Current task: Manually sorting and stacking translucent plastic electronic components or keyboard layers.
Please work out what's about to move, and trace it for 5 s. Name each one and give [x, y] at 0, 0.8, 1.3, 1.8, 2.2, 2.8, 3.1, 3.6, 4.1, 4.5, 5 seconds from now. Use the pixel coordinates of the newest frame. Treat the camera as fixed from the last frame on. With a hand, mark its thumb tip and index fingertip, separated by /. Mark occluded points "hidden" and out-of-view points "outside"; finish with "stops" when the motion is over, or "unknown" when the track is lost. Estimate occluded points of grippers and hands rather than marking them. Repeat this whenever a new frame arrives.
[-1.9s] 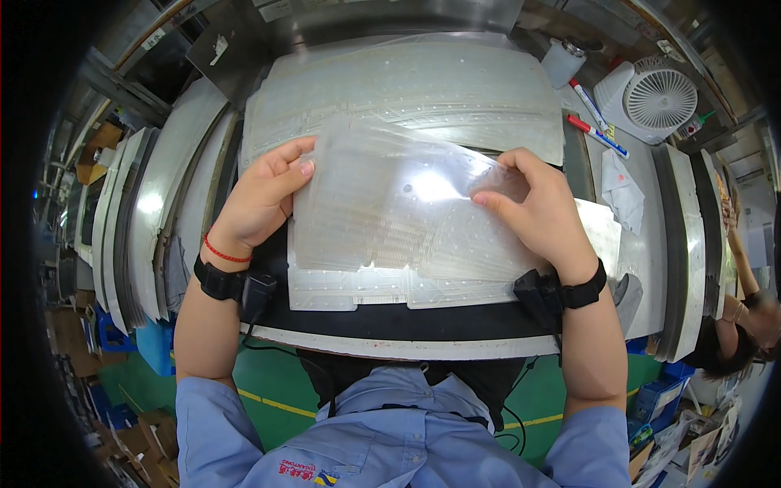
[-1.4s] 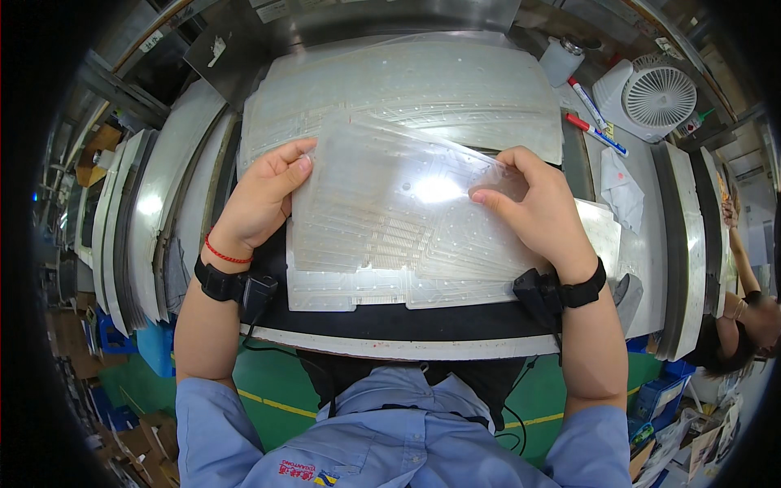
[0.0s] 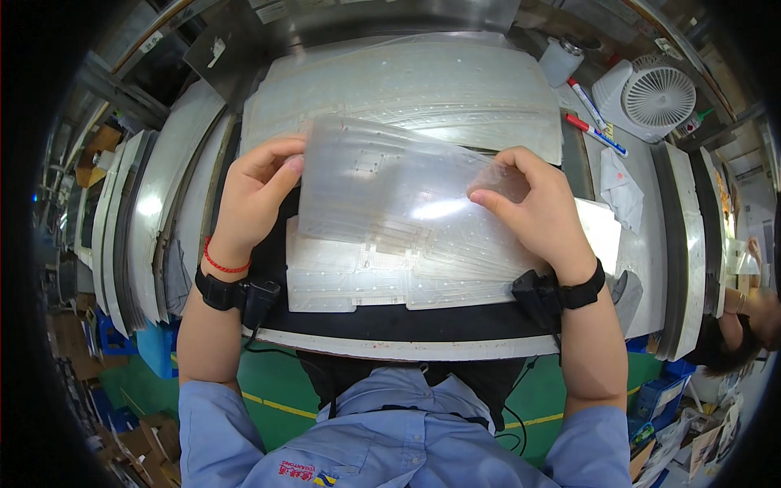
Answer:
bunch of translucent plastic sheets: [412, 195] [404, 189] [408, 211] [409, 209] [413, 205] [415, 202] [415, 199] [415, 192] [404, 182] [408, 199] [408, 201]
left hand: [297, 158]/[312, 142] [278, 141]/[291, 127] [220, 122]/[226, 110] [310, 173]/[329, 145] [314, 166]/[332, 152] [302, 169]/[322, 142] [305, 162]/[325, 143] [305, 160]/[322, 143] [300, 154]/[316, 153] [242, 125]/[262, 120] [220, 122]/[230, 107]

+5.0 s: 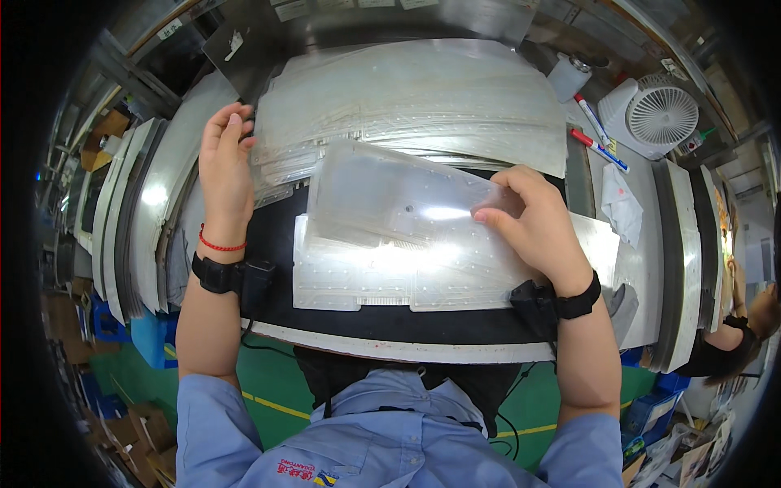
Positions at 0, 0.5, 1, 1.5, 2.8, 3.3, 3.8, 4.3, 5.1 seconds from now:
bunch of translucent plastic sheets: [417, 205] [418, 200] [418, 192] [412, 207] [241, 80] [171, 169] [180, 151] stops
bunch of translucent plastic sheets: hidden hidden hidden hidden hidden [428, 255] [431, 248] [433, 222] [424, 215]
left hand: [234, 115]/[244, 102] [320, 173]/[339, 163] [319, 153]/[340, 142] [319, 167]/[334, 158] [131, 237]/[131, 232] [120, 275]/[116, 271] [265, 139]/[301, 132] [336, 170]/[362, 146] [336, 159]/[357, 145]
right hand: [480, 216]/[497, 188] [483, 211]/[500, 181] [488, 205]/[505, 178] [494, 210]/[507, 188] [523, 186]/[540, 147] [462, 256]/[468, 214] [467, 247]/[485, 209] [486, 224]/[501, 186] [483, 208]/[498, 177]

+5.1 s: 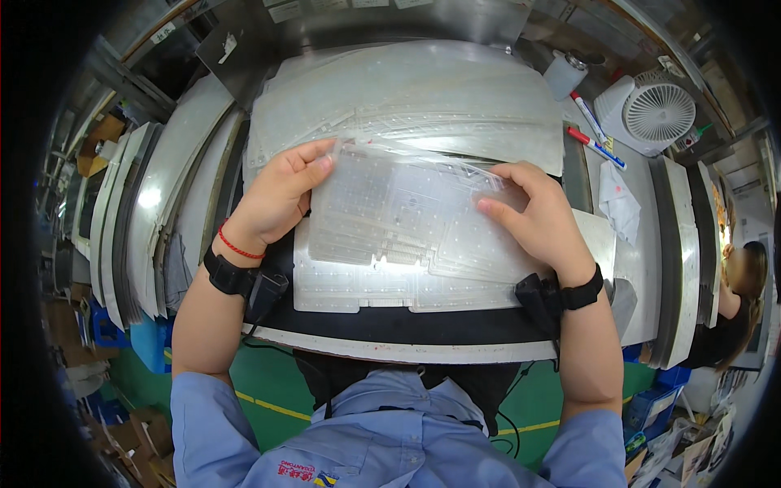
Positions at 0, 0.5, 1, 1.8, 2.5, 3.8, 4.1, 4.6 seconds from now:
bunch of translucent plastic sheets: [421, 216] [423, 209] [423, 201] [421, 197] [423, 194] [418, 213] [418, 208] [421, 191]
left hand: [331, 161]/[353, 146] [331, 158]/[350, 146] [321, 158]/[342, 141] [319, 158]/[333, 151] [345, 173]/[356, 165] [256, 115]/[269, 99] [325, 159]/[342, 156] [330, 163]/[341, 170]
right hand: [481, 208]/[495, 176] [480, 210]/[501, 182] [486, 208]/[512, 183] [489, 204]/[513, 180] [484, 206]/[497, 161] [485, 214]/[496, 193] [486, 203]/[498, 180] [492, 194]/[503, 171]

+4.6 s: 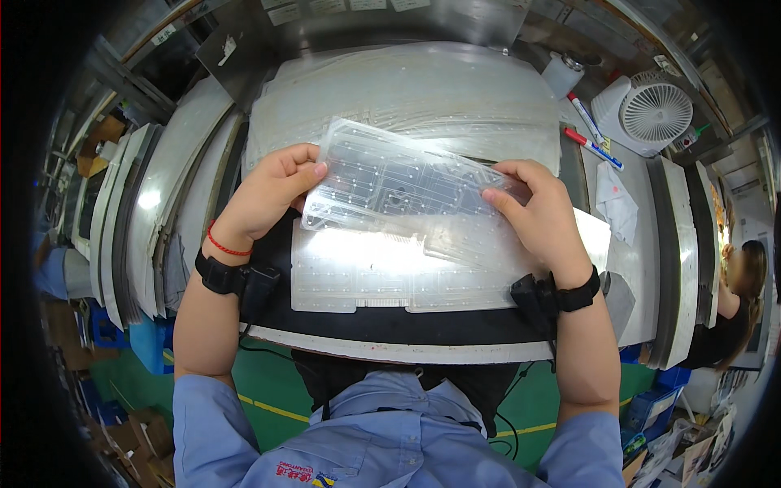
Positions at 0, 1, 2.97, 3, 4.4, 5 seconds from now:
bunch of translucent plastic sheets: [417, 193] [406, 103] [406, 103] [406, 103] hidden hidden
bunch of translucent plastic sheets: hidden [420, 260] [418, 221] [418, 222] [420, 210] [421, 207]
left hand: [327, 165]/[338, 171] [225, 113]/[231, 98] [331, 167]/[349, 148] [330, 167]/[348, 148] [325, 162]/[338, 151] [321, 167]/[334, 145]
right hand: [488, 195]/[499, 171] [456, 257]/[469, 216] [476, 213]/[489, 188] [477, 212]/[489, 187] [480, 207]/[500, 186] [483, 199]/[505, 180]

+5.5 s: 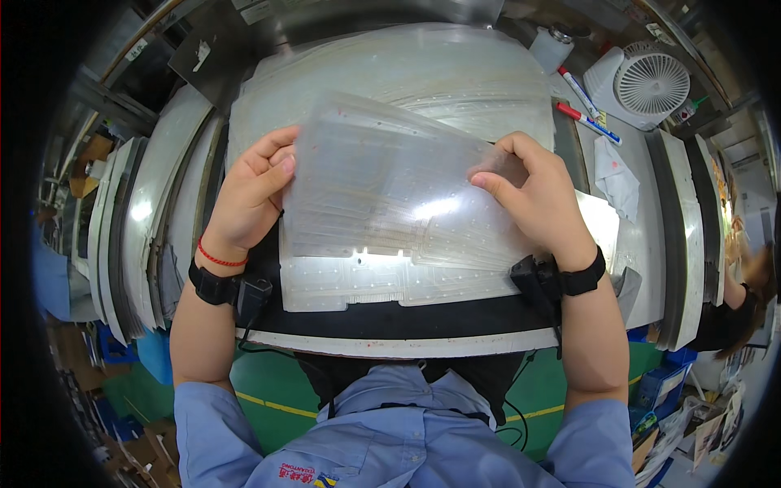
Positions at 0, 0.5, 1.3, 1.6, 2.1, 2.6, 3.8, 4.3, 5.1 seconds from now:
bunch of translucent plastic sheets: [409, 183] [410, 182] [397, 165] [402, 189] [400, 178] [106, 146] [155, 165] stops
stack of notched translucent plastic sheets: [415, 274] [415, 274] [415, 274] [415, 274] [415, 274] [415, 274] [415, 274] [415, 274] [409, 209]
left hand: [289, 157]/[307, 131] [295, 154]/[313, 136] [305, 158]/[320, 147] [242, 120]/[257, 111] [305, 180]/[316, 174] [114, 295]/[119, 291] [217, 109]/[230, 90] [251, 115]/[265, 108] [321, 160]/[337, 139]
right hand: [476, 182]/[497, 162] [478, 176]/[500, 158] [488, 178]/[509, 157] [474, 198]/[489, 164] [469, 191]/[479, 148] [456, 206]/[462, 165] [448, 257]/[470, 209] [449, 260]/[469, 212] [469, 203]/[480, 171]

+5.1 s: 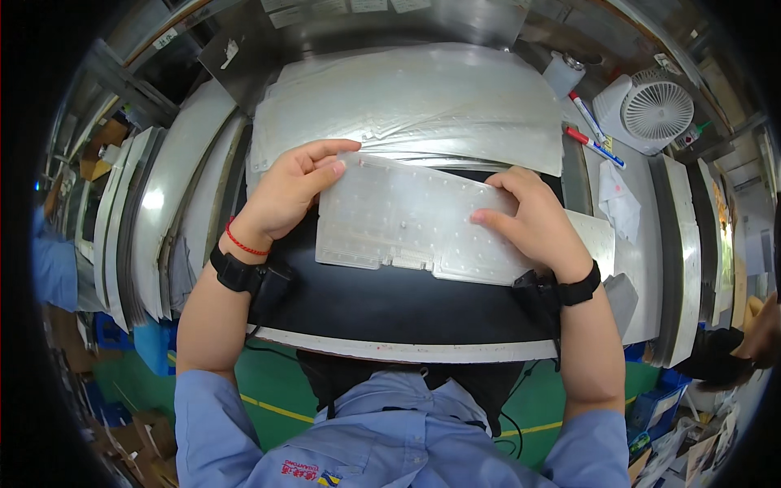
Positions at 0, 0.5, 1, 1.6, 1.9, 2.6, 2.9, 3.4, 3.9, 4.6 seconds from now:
stack of notched translucent plastic sheets: [427, 222] [432, 223] [436, 218] [435, 214] [436, 210] [439, 211] [438, 211] [441, 208] stops
left hand: [342, 169]/[358, 151] [340, 163]/[354, 148] [338, 166]/[350, 147] [339, 164]/[353, 143] [337, 162]/[354, 147] [330, 153]/[352, 145] [330, 156]/[349, 139] [330, 160]/[345, 141] [333, 157]/[352, 144] [335, 156]/[352, 146]
right hand: [479, 220]/[491, 190] [479, 214]/[492, 187] [481, 210]/[499, 184] [486, 204]/[507, 182] [486, 201]/[507, 181] [483, 211]/[508, 185] [480, 215]/[508, 187] [481, 213]/[512, 187] [481, 212]/[509, 186] [483, 207]/[516, 184]

